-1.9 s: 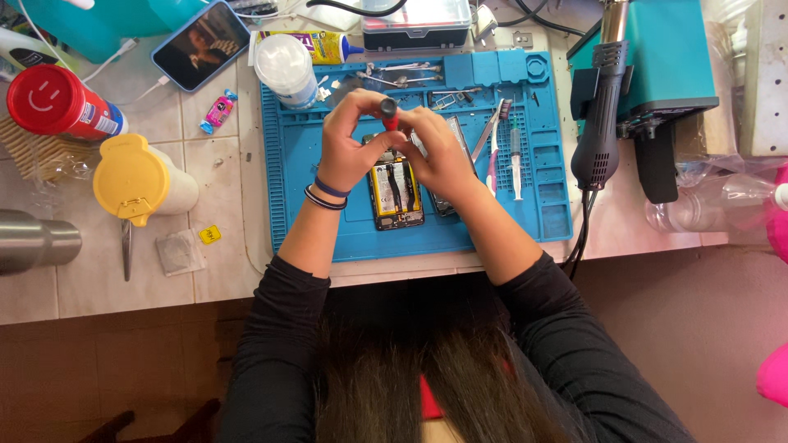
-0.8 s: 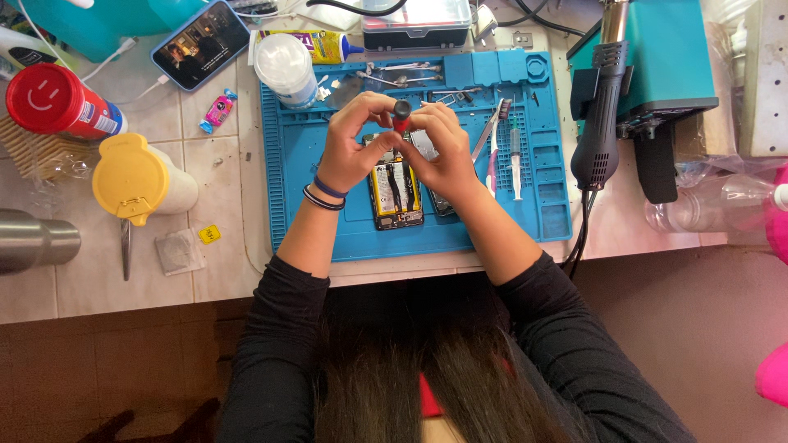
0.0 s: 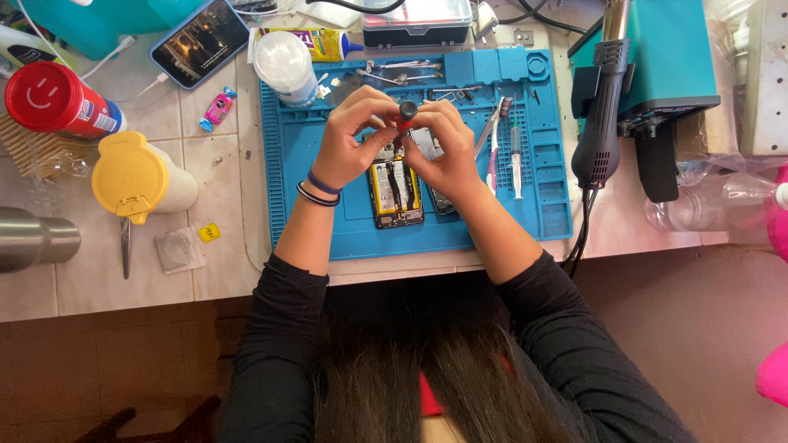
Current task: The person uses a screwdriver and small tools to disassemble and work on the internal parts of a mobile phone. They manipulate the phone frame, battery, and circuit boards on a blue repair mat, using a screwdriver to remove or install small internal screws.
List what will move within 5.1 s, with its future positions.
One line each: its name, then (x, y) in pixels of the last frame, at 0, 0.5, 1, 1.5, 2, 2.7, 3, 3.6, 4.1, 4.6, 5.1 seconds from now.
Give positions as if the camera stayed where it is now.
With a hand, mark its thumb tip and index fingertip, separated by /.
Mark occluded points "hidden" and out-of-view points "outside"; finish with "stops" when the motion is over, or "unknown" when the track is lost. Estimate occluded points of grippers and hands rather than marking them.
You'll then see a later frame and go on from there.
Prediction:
red and black precision screwdriver: (404, 124) (399, 128) (394, 129) (423, 102) (428, 100) (425, 102) (425, 100) (402, 113) (390, 114) (392, 111) (402, 110)
left hand: (404, 127)/(408, 109) (408, 137)/(404, 103) (417, 147)/(396, 125) (384, 128)/(373, 126) (379, 141)/(371, 135) (377, 140)/(370, 135) (377, 142)/(370, 136) (394, 121)/(401, 87) (415, 131)/(398, 104) (394, 114)/(399, 95) (398, 117)/(406, 99)
right hand: (403, 134)/(407, 125) (406, 130)/(409, 132) (401, 144)/(397, 127) (401, 131)/(407, 117) (405, 126)/(411, 113) (403, 127)/(409, 116) (403, 127)/(408, 115) (395, 140)/(395, 136) (389, 133)/(397, 129) (391, 136)/(393, 124) (395, 131)/(404, 123)

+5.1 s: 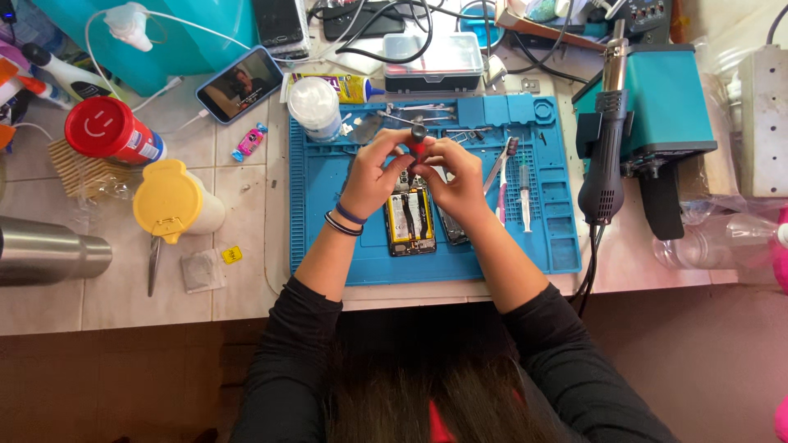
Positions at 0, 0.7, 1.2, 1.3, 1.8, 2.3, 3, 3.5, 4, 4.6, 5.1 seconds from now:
red and black precision screwdriver: (417, 146) (419, 154) (417, 152) (410, 150) (415, 153) (422, 159) (425, 160) (420, 161) (425, 161) stops
left hand: (414, 152)/(421, 137) (417, 163)/(438, 145) (425, 170)/(422, 139) (426, 171)/(415, 138) (422, 162)/(417, 156) (423, 170)/(426, 148) (430, 177)/(425, 141) (431, 181)/(428, 144) (428, 177)/(428, 146) (429, 185)/(429, 162) (430, 183)/(423, 169)
right hand: (411, 165)/(419, 158) (407, 171)/(418, 149) (417, 163)/(429, 165) (420, 164)/(421, 164) (409, 164)/(425, 156) (414, 165)/(421, 154) (407, 174)/(416, 149) (405, 179)/(428, 136) (407, 173)/(421, 151) (410, 172)/(418, 139) (410, 175)/(420, 137)

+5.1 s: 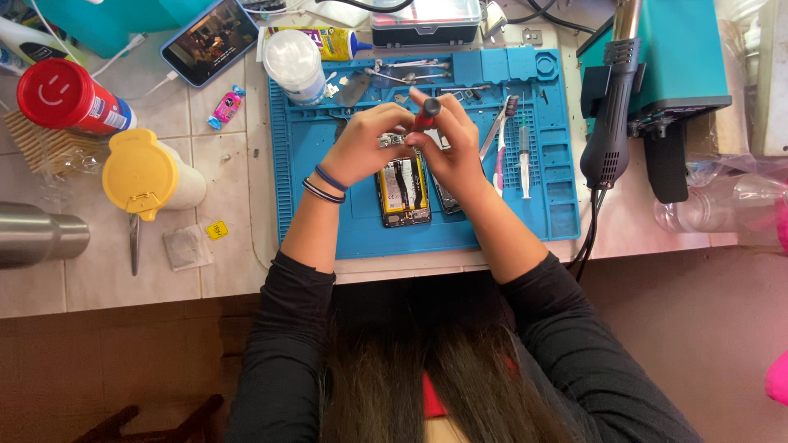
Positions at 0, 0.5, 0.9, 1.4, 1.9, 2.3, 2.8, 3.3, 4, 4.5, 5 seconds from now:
red and black precision screwdriver: (422, 122) (422, 111) (431, 104) (429, 104) (426, 104) (423, 107) (428, 105) (467, 95) (622, 137) (609, 148) (571, 198)
left hand: (423, 149)/(416, 133) (417, 138)/(407, 127) (378, 129)/(372, 119) (379, 125)/(370, 119) (378, 126)/(371, 120) (378, 127)/(371, 120) (380, 128)/(373, 121) (393, 143)/(377, 135) (406, 138)/(388, 133) (408, 140)/(390, 136) (411, 127)/(392, 130)
right hand: (402, 140)/(412, 97) (400, 135)/(414, 92) (410, 124)/(411, 99) (413, 122)/(412, 97) (410, 123)/(410, 97) (406, 128)/(404, 102) (412, 124)/(410, 99) (447, 110)/(450, 86) (600, 142)/(620, 121) (589, 152)/(609, 134) (568, 173)/(573, 165)

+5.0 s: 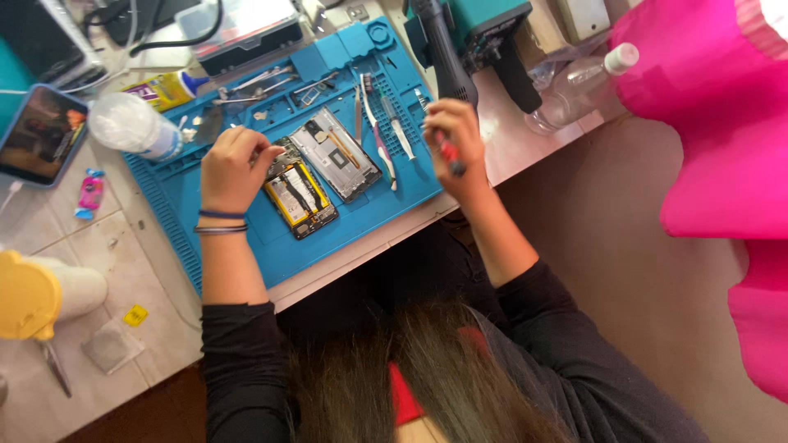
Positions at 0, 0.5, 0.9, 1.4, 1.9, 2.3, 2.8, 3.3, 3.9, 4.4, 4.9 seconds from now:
red and black precision screwdriver: (445, 146) (381, 159) (380, 148) (363, 137) (370, 143) (376, 148) stops
left hand: (282, 141)/(266, 151) (259, 239)/(254, 249) (225, 333)/(179, 332) (255, 318)/(188, 305) (239, 305)/(242, 207) (286, 262)/(209, 261) (251, 330)/(136, 343) (257, 327)/(141, 341) (260, 331)/(147, 339) (296, 294)/(276, 301) (295, 269)/(278, 262)
right hand: (427, 126)/(426, 118) (364, 193)/(367, 147) (376, 170)/(373, 147) (376, 174)/(371, 149) (427, 151)/(365, 138) (361, 227)/(346, 203) (369, 275)/(341, 269) (361, 271)/(343, 266) (354, 280)/(336, 272) (362, 276)/(343, 267) (358, 276)/(340, 264)

